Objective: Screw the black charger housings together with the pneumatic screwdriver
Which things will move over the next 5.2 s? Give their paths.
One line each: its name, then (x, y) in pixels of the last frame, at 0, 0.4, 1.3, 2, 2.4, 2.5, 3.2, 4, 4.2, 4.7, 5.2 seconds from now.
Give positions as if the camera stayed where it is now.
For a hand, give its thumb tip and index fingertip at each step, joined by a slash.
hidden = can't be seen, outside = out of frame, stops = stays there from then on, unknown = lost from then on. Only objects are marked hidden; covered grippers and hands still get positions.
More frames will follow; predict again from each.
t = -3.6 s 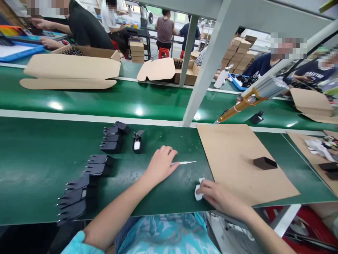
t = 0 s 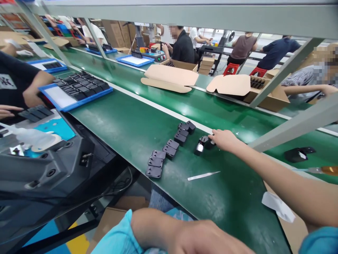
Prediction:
gold pneumatic tool: (329, 170) (329, 170) (329, 170) (329, 170) (329, 170) (329, 170) (329, 170) (329, 170) (329, 170) (329, 170) outside
larger bunch of black chargers: (161, 158) (161, 158) (140, 139) (135, 133) stops
smaller bunch of black chargers: (184, 132) (184, 132) (184, 132) (183, 131) (173, 124) (170, 121) (161, 119) stops
black charger housing: (200, 147) (200, 147) (200, 147) (200, 147) (200, 147) (200, 147) (200, 147) (186, 141) (176, 137) (180, 138) (180, 138)
black charger housing: (210, 143) hidden hidden (210, 142) (210, 142) (210, 142) (210, 142) (193, 142) (181, 138) (188, 138) (188, 138)
black charger housing: (297, 155) (297, 155) (297, 155) (297, 155) (297, 155) (297, 155) (232, 120) (206, 145) (202, 145) (197, 144) (199, 144)
left hand: outside (168, 176)/(151, 163) (140, 144)/(139, 137) (188, 147)/(184, 128) (169, 130)/(173, 117) (164, 127)/(170, 115) (187, 148)/(190, 130) (193, 147)/(194, 130) (181, 141)/(183, 126) (186, 145)/(184, 121) (199, 153)/(208, 133)
right hand: (217, 140)/(209, 138) (190, 152)/(174, 137) (152, 137)/(143, 131) (192, 133)/(178, 124) (178, 126)/(171, 119) (169, 122)/(168, 118) (221, 121)/(221, 118) (195, 154)/(194, 138) (194, 150)/(195, 133) outside (329, 166)/outside

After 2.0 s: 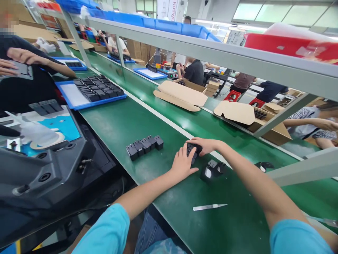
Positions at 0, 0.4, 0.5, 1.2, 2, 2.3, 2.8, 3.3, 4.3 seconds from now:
smaller bunch of black chargers: (192, 151) (183, 142) (180, 138) (171, 134) stops
black charger housing: (208, 172) (208, 172) (208, 172) (208, 172) (194, 162) (184, 157) (190, 158) stops
black charger housing: (220, 169) (220, 169) (220, 169) (220, 169) (202, 165) (188, 158) (197, 160) stops
black charger housing: (262, 167) (262, 167) (262, 167) (244, 153) (217, 173) (215, 172) (206, 169) (208, 169) (224, 181)
left hand: (195, 170)/(194, 148) (177, 147)/(184, 135) (173, 144)/(180, 133) (196, 172)/(200, 152) (201, 170)/(203, 152) (189, 161)/(192, 145) (196, 168)/(197, 143) (207, 179)/(218, 159) (223, 175)/(223, 171)
right hand: (201, 155)/(187, 142) (186, 145)/(180, 136) (178, 138)/(177, 134) (229, 147)/(229, 144) (204, 179)/(202, 160) (204, 175)/(206, 157) outside outside (318, 187)/(321, 180)

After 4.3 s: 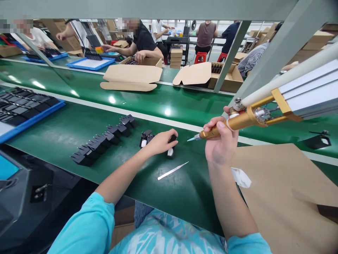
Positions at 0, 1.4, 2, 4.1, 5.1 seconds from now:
gold pneumatic tool: (246, 119) (249, 120) (257, 127) (244, 119) (248, 115)
black charger housing: (171, 148) (178, 145) (178, 142) (178, 142) (179, 145)
left hand: (177, 142)/(177, 139) (168, 136)/(168, 135) (219, 175)/(228, 176) (203, 178)/(204, 176) (185, 154)/(180, 135)
right hand: (218, 122)/(222, 114) (216, 121)/(224, 114) (228, 128)/(234, 126) (216, 121)/(220, 114) (228, 122)/(215, 115)

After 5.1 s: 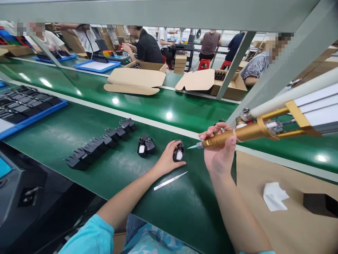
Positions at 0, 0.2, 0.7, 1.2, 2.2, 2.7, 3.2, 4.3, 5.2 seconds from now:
gold pneumatic tool: (256, 131) (254, 133) (254, 137) (255, 139) (252, 144) (251, 143) (256, 134) (257, 134) (253, 132)
black charger housing: (178, 153) (176, 153) (178, 155) (176, 155) (182, 160) (180, 156) (177, 151) hidden (174, 137)
black charger housing: (305, 150) (305, 150) (305, 150) (305, 150) (305, 150) (305, 150) (305, 150) (305, 150) (147, 103)
left hand: (184, 164)/(180, 142) (180, 161)/(179, 145) (182, 158)/(178, 149) (181, 159)/(178, 150) (188, 164)/(187, 151) (184, 161)/(183, 151) (181, 153)/(184, 146) (180, 158)/(180, 149) (151, 108)/(149, 101)
right hand: (233, 136)/(218, 126) (233, 142)/(219, 128) (230, 147)/(215, 133) (229, 148)/(214, 139) (224, 156)/(208, 142) (225, 155)/(211, 137) (228, 143)/(219, 129) (226, 141)/(220, 129) (227, 141)/(222, 127)

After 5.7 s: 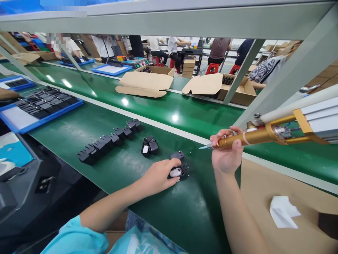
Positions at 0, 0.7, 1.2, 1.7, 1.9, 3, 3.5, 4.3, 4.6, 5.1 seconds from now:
gold pneumatic tool: (262, 134) (262, 134) (261, 137) (259, 141) (258, 143) (255, 148) (254, 151) (257, 147) (261, 142) (258, 143)
black charger housing: (178, 172) (178, 152) (177, 161) (176, 161) (175, 157) (172, 153) (179, 158) (176, 156) (178, 156) (182, 156)
left hand: (176, 177)/(180, 167) (176, 156)/(181, 144) (179, 170)/(184, 156) (180, 171)/(184, 160) (181, 166)/(179, 157) (180, 163)/(180, 153) (189, 169)/(189, 157) (182, 165)/(181, 157) (186, 165)/(185, 154) (180, 161)/(187, 155)
right hand: (237, 140)/(233, 129) (235, 139)/(230, 130) (230, 142)/(225, 131) (227, 145)/(219, 134) (225, 150)/(216, 136) (225, 155)/(211, 141) (222, 161)/(208, 144) (215, 153)/(216, 136) (219, 146)/(226, 135) (217, 146)/(224, 133)

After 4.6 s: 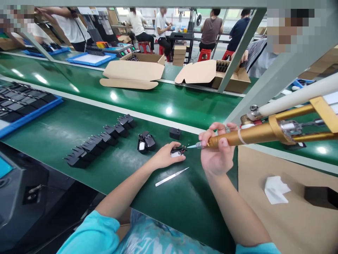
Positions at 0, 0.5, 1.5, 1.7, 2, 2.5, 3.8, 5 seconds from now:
gold pneumatic tool: (267, 132) (263, 133) (260, 132) (259, 132) (256, 131) (251, 127) (263, 126) (261, 134)
black charger housing: (177, 152) (179, 151) hidden hidden hidden (173, 143) (159, 130) (159, 130)
black charger housing: hidden hidden hidden hidden hidden hidden (224, 119) (175, 159)
left hand: (184, 158)/(182, 147) (178, 154)/(185, 148) (182, 157)/(188, 151) (183, 160)/(186, 154) (182, 160)/(185, 154) (175, 140)/(177, 133) (202, 128)/(200, 108) (177, 163)/(182, 149)
right hand: (220, 138)/(227, 126) (219, 139)/(226, 124) (218, 139)/(225, 123) (218, 138)/(226, 123) (218, 137)/(225, 124) (221, 133)/(229, 122) (231, 130)/(240, 121) (218, 137)/(225, 125)

